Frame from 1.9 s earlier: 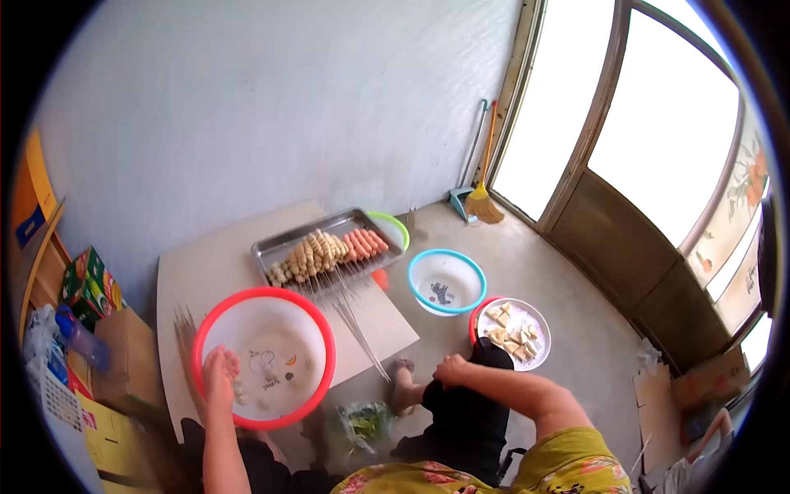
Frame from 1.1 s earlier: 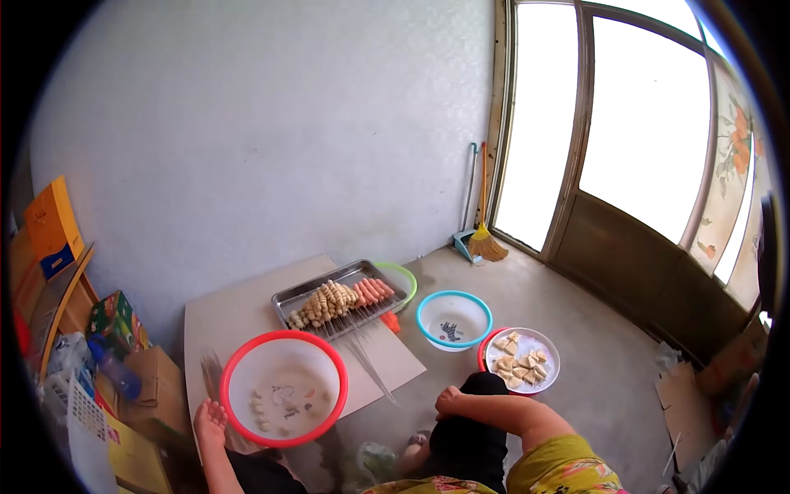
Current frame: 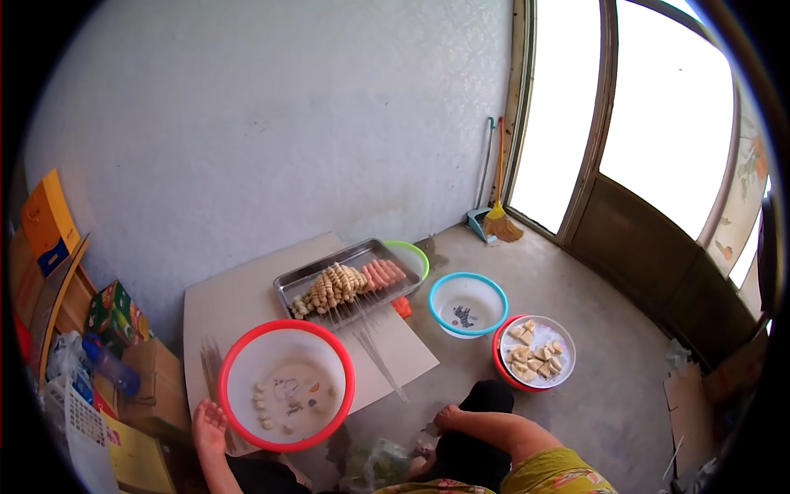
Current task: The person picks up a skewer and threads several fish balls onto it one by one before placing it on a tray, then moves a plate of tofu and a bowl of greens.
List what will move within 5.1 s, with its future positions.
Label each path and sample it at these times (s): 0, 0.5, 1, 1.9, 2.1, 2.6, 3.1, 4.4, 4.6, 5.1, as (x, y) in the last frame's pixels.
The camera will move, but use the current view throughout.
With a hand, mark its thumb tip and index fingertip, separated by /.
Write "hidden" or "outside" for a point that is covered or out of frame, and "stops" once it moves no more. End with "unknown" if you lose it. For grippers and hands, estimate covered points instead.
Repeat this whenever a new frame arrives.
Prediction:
left hand: (198, 404)/(204, 400) (196, 405)/(202, 400) (190, 413)/(195, 409) (188, 417)/(193, 411) (188, 417)/(193, 411) (189, 418)/(194, 413) (193, 414)/(200, 409) (216, 431)/(215, 431) (222, 430)/(216, 431) (224, 427)/(218, 427)
right hand: (440, 434)/(442, 424) (431, 443)/(435, 430) (436, 442)/(442, 426) (427, 446)/(431, 432) (439, 432)/(446, 418) (393, 490)/(393, 484) outside/(378, 488) (377, 486)/(377, 483) (380, 490)/(380, 487) (378, 490)/(380, 490)

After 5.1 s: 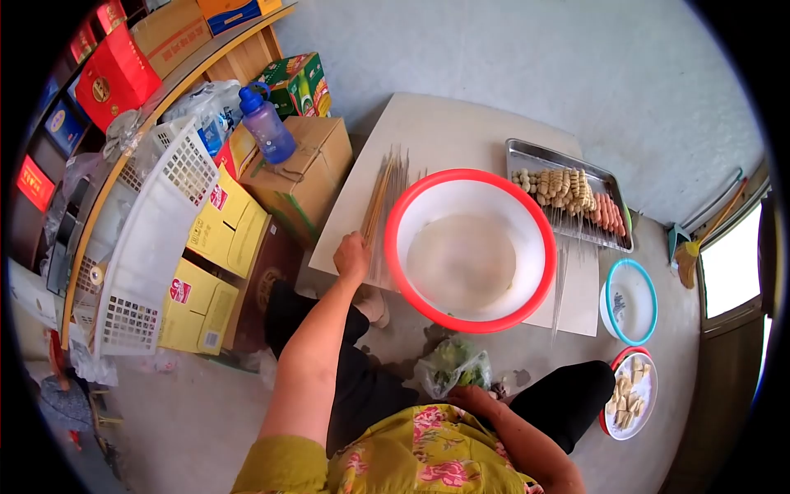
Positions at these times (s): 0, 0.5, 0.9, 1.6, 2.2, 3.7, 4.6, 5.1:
thin metal skewer: hidden hidden (388, 234) (504, 359) (564, 342) (466, 340) (468, 345) (475, 336)
pale fish ball: (505, 285) (505, 285) hidden hidden (503, 285) (440, 256) (449, 265) (468, 286)
left hand: (364, 244)/(358, 241) (380, 252)/(369, 255) (379, 250)/(380, 250) (492, 364)/(495, 361) (511, 285)/(518, 280) (431, 254)/(446, 249) (445, 266)/(457, 258) (462, 286)/(476, 278)
right hand: (451, 403)/(452, 402) (452, 399)/(452, 395) (453, 396)/(453, 392) (532, 348)/(518, 345) (563, 340)/(552, 339) (476, 387)/(461, 378) (475, 381)/(460, 372) (478, 362)/(465, 353)

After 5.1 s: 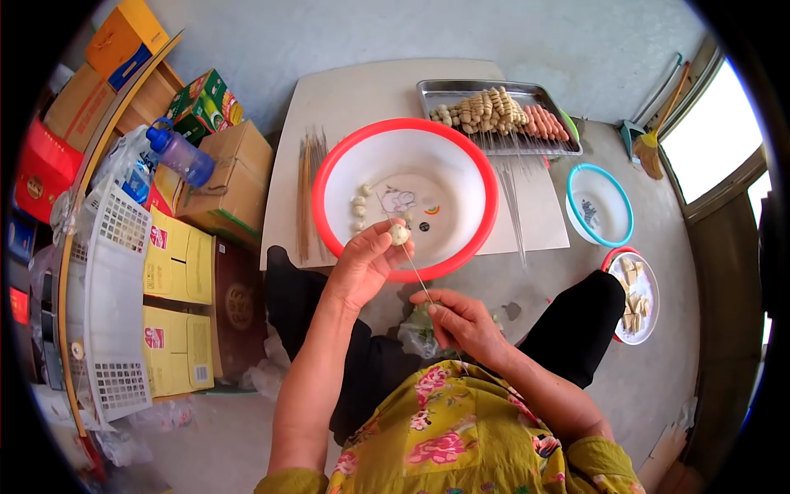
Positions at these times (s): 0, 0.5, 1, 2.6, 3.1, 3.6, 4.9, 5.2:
thin metal skewer: (420, 282) (475, 285) (484, 297) (433, 289) (433, 289) (432, 289) (441, 280) (484, 263)
pale fish ball: (399, 233) (461, 239) (471, 254) (418, 256) (418, 256) (417, 256) (428, 243) (481, 227)
pale fish ball: hidden hidden (412, 219) (394, 204) (393, 204) (397, 206) (422, 224) (481, 208)
left hand: (384, 235)/(401, 223) (397, 239)/(398, 230) (408, 227)/(409, 222) (382, 202)/(387, 194) (381, 202)/(386, 195) (387, 206)/(388, 194) (411, 221)/(414, 206) (412, 221)/(410, 214)
right hand: (432, 308)/(417, 303) (483, 304)/(466, 298) (490, 321)/(474, 317) (448, 328)/(432, 322) unknown

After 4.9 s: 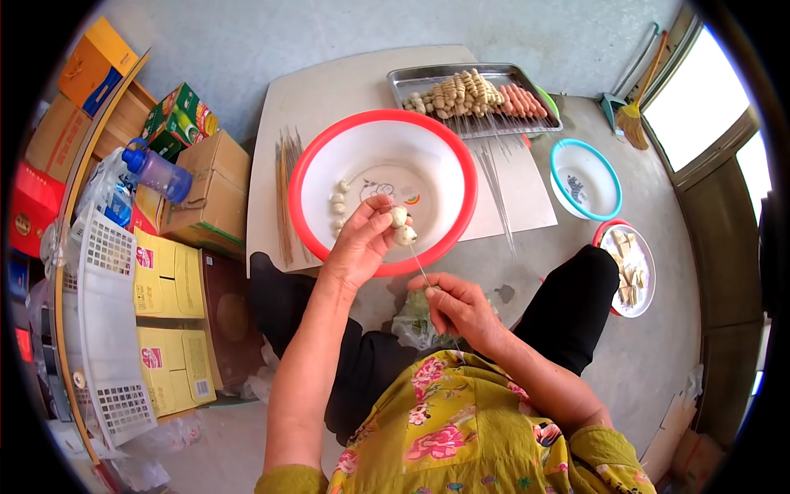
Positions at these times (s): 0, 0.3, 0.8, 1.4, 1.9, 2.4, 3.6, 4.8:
thin metal skewer: (422, 272) (465, 250) (472, 259) (445, 281) (441, 280) (436, 279) (430, 267) (414, 267)
pale fish ball: (405, 235) (459, 213) (462, 234) (430, 254) (424, 253) (417, 251) (412, 235) (390, 225)
pale fish ball: (397, 216) (457, 193) (455, 218) (419, 236) (413, 234) (407, 233) (401, 216) (377, 209)
pale fish ball: (383, 247) (383, 247) (384, 249) (385, 191) (380, 192) (380, 193) (392, 198) (366, 192)
left hand: (385, 214)/(388, 198) (390, 213)/(387, 206) (387, 249)/(389, 243) (376, 189)/(382, 184) (369, 190)/(375, 184) (369, 191)/(375, 185) (381, 198)/(390, 191) (362, 191)/(371, 175)
right hand: (431, 291)/(413, 287) (461, 275)/(444, 272) (483, 282)/(467, 279) (461, 304)/(444, 303) unknown

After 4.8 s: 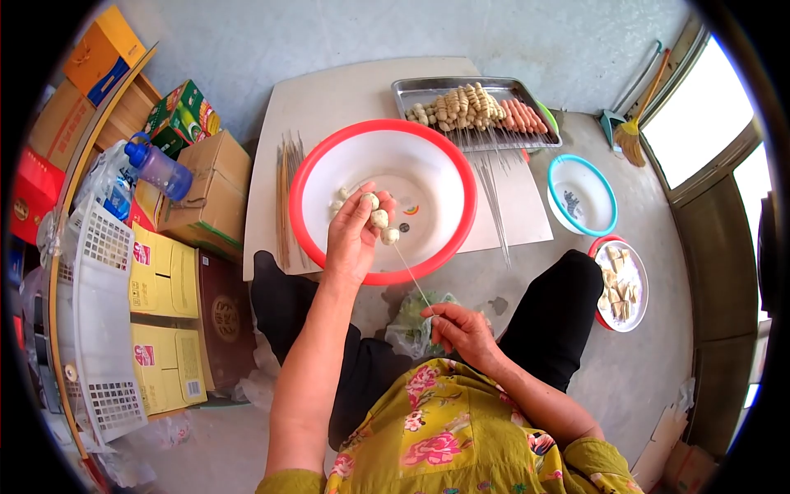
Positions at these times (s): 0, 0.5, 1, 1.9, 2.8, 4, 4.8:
thin metal skewer: (412, 277) (408, 277) (402, 279) (390, 283) (385, 287) (384, 284) (391, 285)
pale fish ball: (390, 235) (384, 236) (377, 237) (364, 240) (361, 242) (356, 240) (364, 240)
pale fish ball: (379, 219) (372, 220) (371, 223) (353, 222) (349, 224) (344, 223) (352, 222)
pale fish ball: (369, 201) (363, 201) (360, 202) (344, 200) (340, 202) (334, 204) (342, 204)
left hand: (366, 200)/(374, 185) (360, 198)/(367, 184) (357, 199)/(365, 185) (333, 197)/(352, 183) (331, 199)/(349, 185) (320, 198)/(345, 184) (319, 198)/(352, 189)

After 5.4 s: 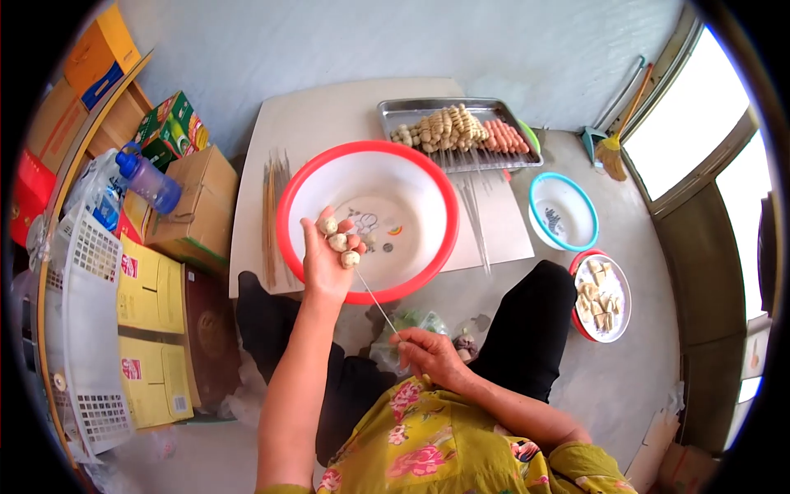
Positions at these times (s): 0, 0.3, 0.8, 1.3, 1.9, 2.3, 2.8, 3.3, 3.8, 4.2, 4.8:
thin metal skewer: (373, 296) (406, 251) (430, 153) (427, 154) stops
pale fish ball: (349, 258) (380, 202) (413, 123) (413, 136) stops
pale fish ball: (338, 242) (368, 185) (407, 117) (410, 129) stops
pale fish ball: (327, 226) (359, 168) (404, 113) (408, 125) stops
thin metal skewer: hidden hidden hidden hidden hidden (477, 216) (476, 221) (474, 243) (404, 269) (390, 282) (386, 262)
left hand: (301, 218)/(334, 207) (306, 221)/(328, 214) (305, 225)/(326, 220) (303, 223)/(326, 218) (314, 225)/(332, 221) (326, 224)/(342, 221) (329, 223)/(344, 220) (336, 225)/(350, 223) (383, 243)/(393, 233) (360, 236)/(364, 232) (331, 229)/(335, 227)
right hand: (404, 344)/(394, 343) (431, 300)/(418, 298) (446, 167)/(441, 172) (439, 163)/(441, 169) (488, 218)/(493, 221) (486, 234)/(486, 233) (483, 233)/(484, 232) (477, 253)/(475, 258) (421, 312)/(425, 309) (410, 304)/(407, 304) (418, 277)/(403, 269)

